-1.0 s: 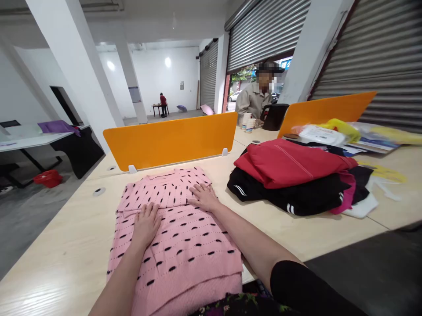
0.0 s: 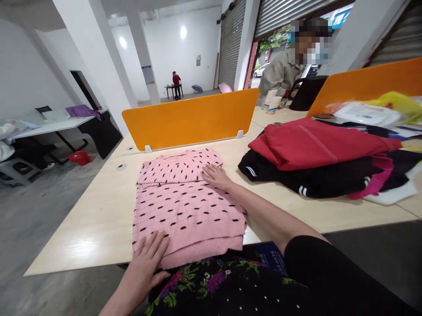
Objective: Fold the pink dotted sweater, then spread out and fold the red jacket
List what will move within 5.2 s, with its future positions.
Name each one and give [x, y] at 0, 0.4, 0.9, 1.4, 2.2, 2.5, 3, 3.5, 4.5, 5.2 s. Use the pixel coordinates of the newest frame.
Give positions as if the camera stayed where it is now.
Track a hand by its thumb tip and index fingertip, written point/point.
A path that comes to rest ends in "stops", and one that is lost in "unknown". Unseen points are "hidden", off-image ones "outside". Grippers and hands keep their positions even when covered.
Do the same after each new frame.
pink dotted sweater: [185, 206] [185, 206] [181, 207] [185, 209] [185, 187] [185, 185] [184, 183] [184, 185] [185, 191] [187, 192]
left hand: [166, 270]/[170, 240] [140, 258]/[150, 239] [136, 253]/[147, 239] unknown
right hand: [204, 177]/[203, 168] [248, 252]/[232, 219] [245, 222]/[235, 222] [258, 196]/[263, 207] [217, 163]/[215, 163] [217, 155]/[217, 157] [216, 154]/[217, 157] [215, 156]/[217, 160] [218, 162]/[220, 164] [219, 163]/[220, 165]

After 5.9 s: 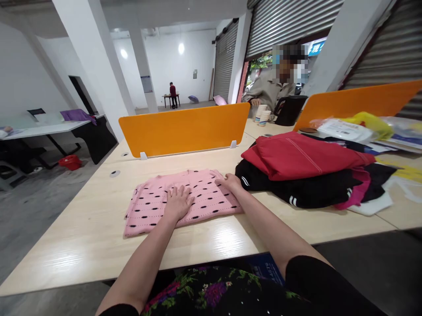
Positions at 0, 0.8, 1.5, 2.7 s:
pink dotted sweater: [185, 200] [157, 203] [165, 221] [164, 219]
left hand: [193, 198]/[189, 189] [183, 221]/[183, 204] [138, 246]/[150, 238] [149, 222]/[145, 218]

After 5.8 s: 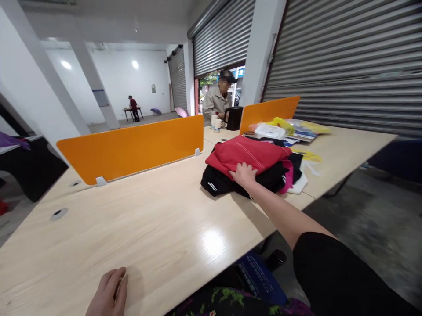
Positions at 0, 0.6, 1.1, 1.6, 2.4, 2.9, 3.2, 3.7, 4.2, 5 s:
red jacket: [247, 155] [160, 207] [145, 231] [158, 219] [190, 234] [188, 229] [172, 230] [168, 236] [160, 242] [152, 232]
left hand: [124, 280]/[125, 272] [120, 278]/[119, 274] [118, 272]/[97, 260] [117, 267]/[113, 262] [246, 297]/[260, 299] [148, 238]/[145, 238] [115, 219]/[115, 214] [107, 223]/[109, 221] unknown
right hand: [232, 165]/[236, 165] [196, 178]/[195, 180] [167, 217]/[159, 210] [189, 189]/[188, 188] [194, 212]/[186, 201] [205, 216]/[207, 218] [182, 222]/[186, 225] [184, 212]/[184, 201] [160, 216]/[155, 209] unknown

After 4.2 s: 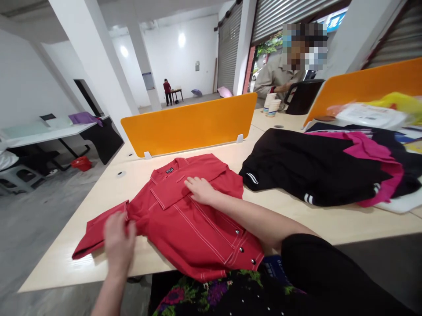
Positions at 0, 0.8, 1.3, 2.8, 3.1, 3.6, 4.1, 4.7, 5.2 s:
red jacket: [191, 213] [184, 205] [180, 203] [189, 208] [187, 208] [187, 208] [187, 208] [189, 207] [191, 205]

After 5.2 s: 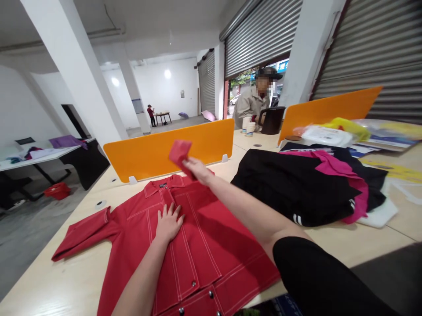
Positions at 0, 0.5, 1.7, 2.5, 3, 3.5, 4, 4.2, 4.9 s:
left hand: [184, 216]/[180, 205] [183, 215]/[178, 217] [161, 217]/[159, 208] [164, 215]/[159, 207] [95, 228]/[93, 225] [23, 180]/[37, 173] [143, 208]/[141, 202] [140, 215]/[138, 207] [140, 215]/[138, 207]
right hand: [183, 161]/[180, 161] [200, 195]/[202, 188] [196, 198]/[198, 189] [179, 209]/[180, 200] [180, 209]/[180, 201] [180, 209]/[180, 201] [194, 196]/[191, 189] [201, 186]/[201, 181] [190, 197]/[191, 187]

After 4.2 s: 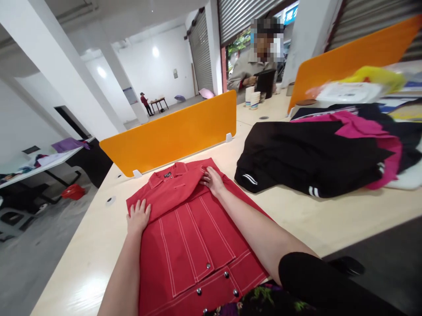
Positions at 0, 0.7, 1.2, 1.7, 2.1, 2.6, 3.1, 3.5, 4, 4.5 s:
left hand: [148, 207]/[146, 201] [148, 207]/[146, 200] [150, 204]/[147, 197] [155, 199]/[150, 192] [155, 197]/[151, 190] [185, 203]/[179, 194] [181, 202]/[178, 194] [176, 199]/[178, 196] [183, 197]/[183, 195] [185, 201]/[188, 197]
right hand: [205, 171]/[204, 166] [195, 184]/[194, 174] [194, 187]/[196, 179] unknown

